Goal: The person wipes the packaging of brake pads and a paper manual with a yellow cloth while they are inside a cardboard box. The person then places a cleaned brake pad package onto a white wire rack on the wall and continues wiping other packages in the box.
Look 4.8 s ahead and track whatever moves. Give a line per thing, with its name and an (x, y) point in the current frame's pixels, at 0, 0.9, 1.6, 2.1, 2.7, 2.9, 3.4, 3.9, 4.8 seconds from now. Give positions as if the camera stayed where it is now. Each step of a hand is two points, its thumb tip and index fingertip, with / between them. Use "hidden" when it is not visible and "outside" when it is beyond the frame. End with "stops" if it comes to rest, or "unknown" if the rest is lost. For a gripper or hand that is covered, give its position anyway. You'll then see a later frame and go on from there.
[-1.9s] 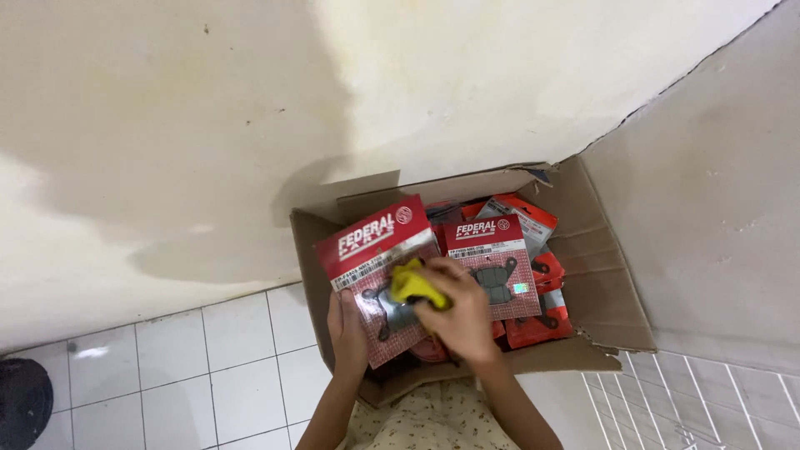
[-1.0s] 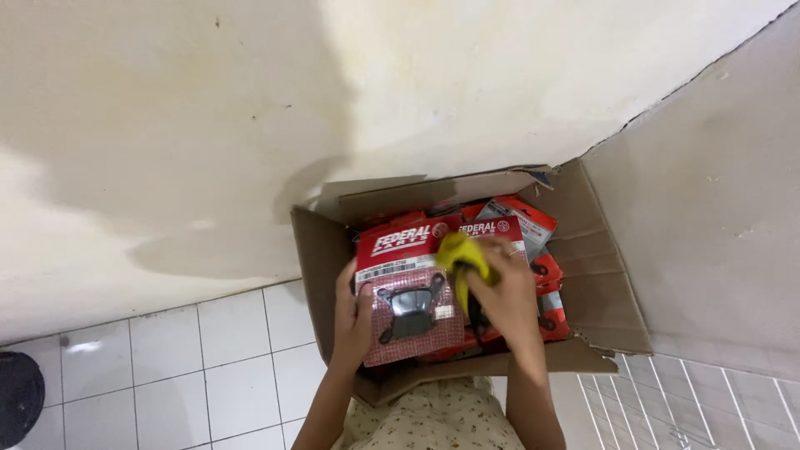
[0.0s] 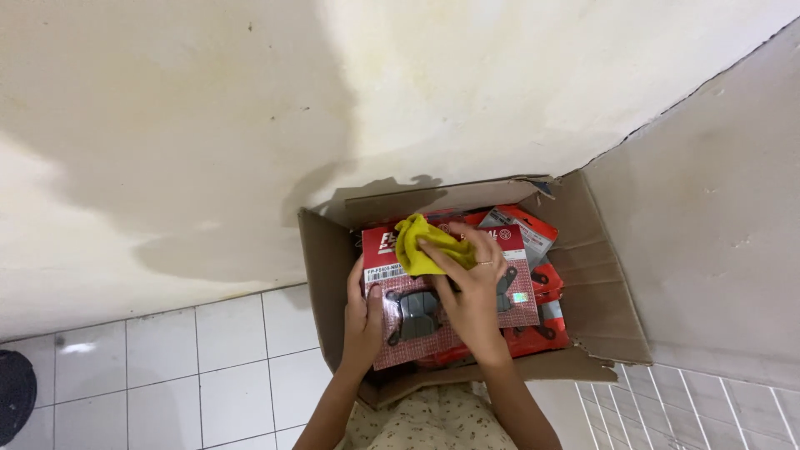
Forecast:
red Federal Parts brake pad package: (414, 292) (415, 294) (400, 266) (359, 286) (356, 284) (375, 277) (369, 271) (374, 273) (382, 264)
yellow cloth: (429, 246) (416, 251) (464, 294) (391, 351) (427, 314) (414, 319) (403, 328) (408, 340) (395, 353)
left hand: (377, 288)/(366, 258) (371, 288)/(366, 258) (373, 287)/(346, 263) (343, 293)/(384, 259) (345, 279)/(389, 260) (347, 286)/(383, 275) (359, 294)/(378, 272) (345, 290)/(380, 272) (340, 279)/(377, 261)
right hand: (432, 275)/(424, 245) (426, 272)/(405, 254) (461, 317)/(470, 281) (395, 364)/(392, 336) (430, 334)/(419, 302) (400, 347)/(405, 299) (398, 349)/(391, 321) (395, 356)/(394, 343) (388, 374)/(381, 362)

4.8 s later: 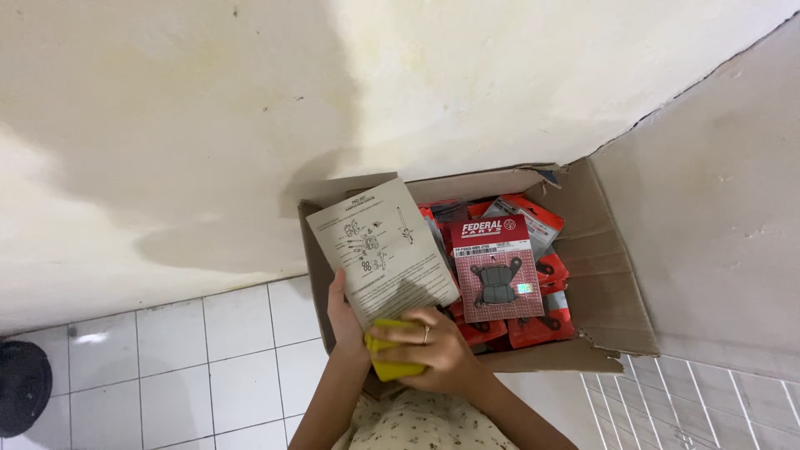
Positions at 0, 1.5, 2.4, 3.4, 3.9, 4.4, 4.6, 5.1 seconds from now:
red Federal Parts brake pad package: (381, 259) (375, 265) (376, 264) (377, 265) (384, 268) (387, 274) (396, 270) (381, 271)
yellow cloth: (394, 349) (465, 311) (464, 311) (428, 309) (420, 312) (408, 325) (390, 338) (392, 354)
left hand: (339, 273)/(377, 255) (322, 273)/(357, 253) (324, 273)/(359, 255) (339, 281)/(380, 256) (332, 283)/(381, 254) (351, 287)/(392, 271) (357, 286)/(389, 277) (327, 285)/(362, 266)
right hand: (387, 370)/(379, 358) (452, 321)/(452, 307) (454, 320)/(452, 305) (413, 328)/(409, 301) (417, 314)/(410, 299) (401, 330)/(395, 309) (384, 352)/(376, 330) (378, 373)/(374, 352)

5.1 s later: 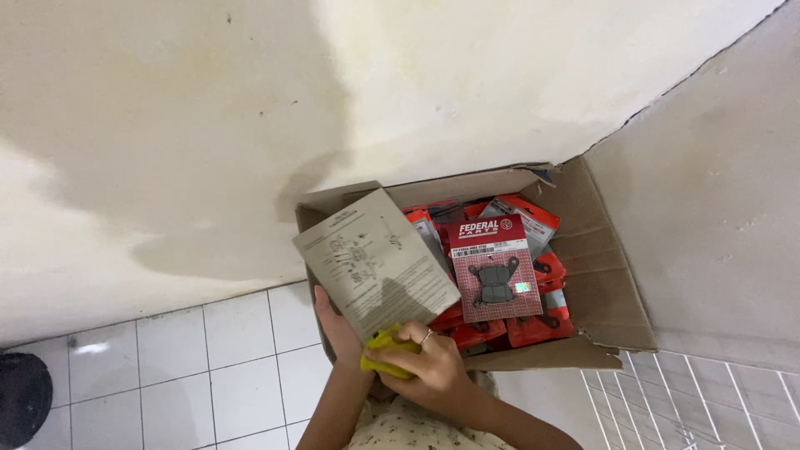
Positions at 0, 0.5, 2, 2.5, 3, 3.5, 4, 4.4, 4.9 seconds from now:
red Federal Parts brake pad package: (376, 270) (390, 268) (408, 284) (403, 288) (402, 291) (406, 304) (406, 303) (396, 304) (333, 269)
yellow cloth: (389, 352) (390, 341) (404, 280) (410, 276) (402, 293) (395, 273) (398, 277) (429, 237) (424, 275)
left hand: (322, 285)/(358, 265) (340, 286)/(385, 268) (361, 299)/(401, 285) (391, 327)/(409, 317) (395, 324)/(401, 302) (399, 316)/(380, 274) (398, 323)/(386, 283) (378, 317)/(362, 287) (321, 300)/(294, 278)
right hand: (375, 372)/(371, 351) (389, 357)/(382, 340) (401, 285)/(405, 268) (401, 278)/(404, 264) (399, 298)/(398, 281) (384, 284)/(380, 267) (386, 281)/(388, 265) (419, 231)/(424, 218) (431, 274)/(436, 234)

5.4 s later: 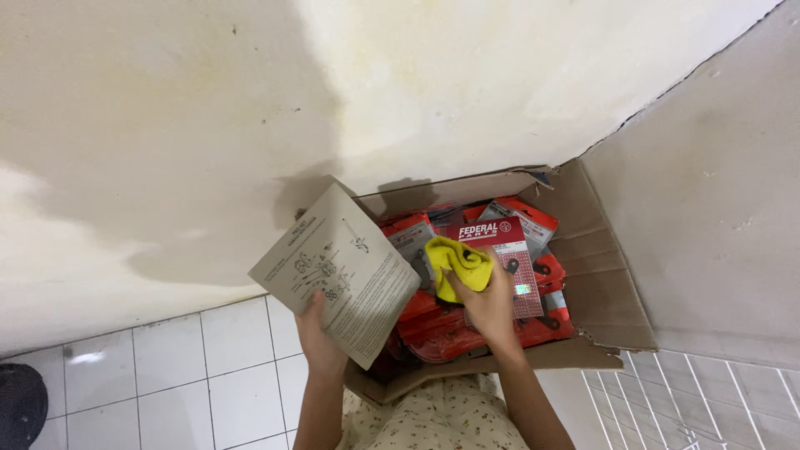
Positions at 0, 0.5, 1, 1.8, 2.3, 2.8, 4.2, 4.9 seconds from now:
red Federal Parts brake pad package: (338, 273) (331, 270) (358, 269) (372, 266) (426, 302) (399, 300) stops
yellow cloth: (456, 267) (377, 330) (370, 329) (368, 313) (390, 260) (395, 254) (388, 257) (393, 232)
left hand: (318, 293)/(316, 276) (297, 298)/(320, 265) (314, 289)/(346, 259) (325, 295)/(362, 267) (400, 310)/(411, 288) (373, 322)/(397, 299) (356, 330)/(392, 304) (369, 288)/(402, 274)
right hand: (447, 274)/(457, 255) (373, 358)/(367, 327) (372, 345)/(365, 320) (378, 320)/(364, 290) (395, 280)/(389, 237) (399, 265)/(397, 236) (387, 283)/(382, 241) (390, 248)/(390, 212)

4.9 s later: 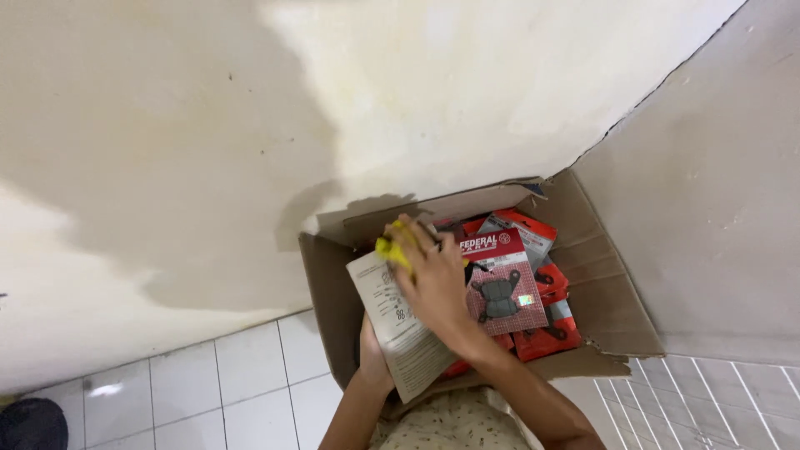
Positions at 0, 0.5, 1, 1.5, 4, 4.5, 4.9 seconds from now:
red Federal Parts brake pad package: (406, 315) (393, 320) (393, 315) (390, 317) outside hidden hidden
yellow cloth: (396, 247) (396, 277) (394, 248) (395, 274) hidden hidden hidden
left hand: (377, 304)/(408, 289) (338, 310)/(382, 286) (376, 312)/(398, 298) (355, 318)/(386, 295) outside unknown
right hand: (395, 263)/(393, 228) (396, 294)/(401, 258) (389, 260)/(394, 233) (397, 296)/(398, 265) outside unknown

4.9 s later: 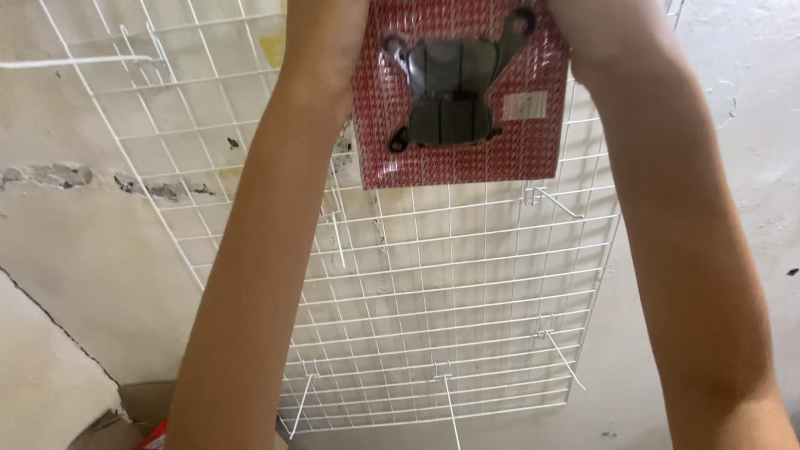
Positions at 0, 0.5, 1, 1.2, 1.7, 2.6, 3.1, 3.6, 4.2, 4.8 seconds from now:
red Federal Parts brake pad package: (458, 69) (403, 35) (413, 28) (394, 20) (388, 37) hidden hidden hidden hidden hidden
yellow cloth: hidden hidden hidden hidden hidden outside outside outside (129, 437) outside
left hand: outside outside outside (338, 8)/outside (336, 78)/(298, 25) outside outside outside outside outside

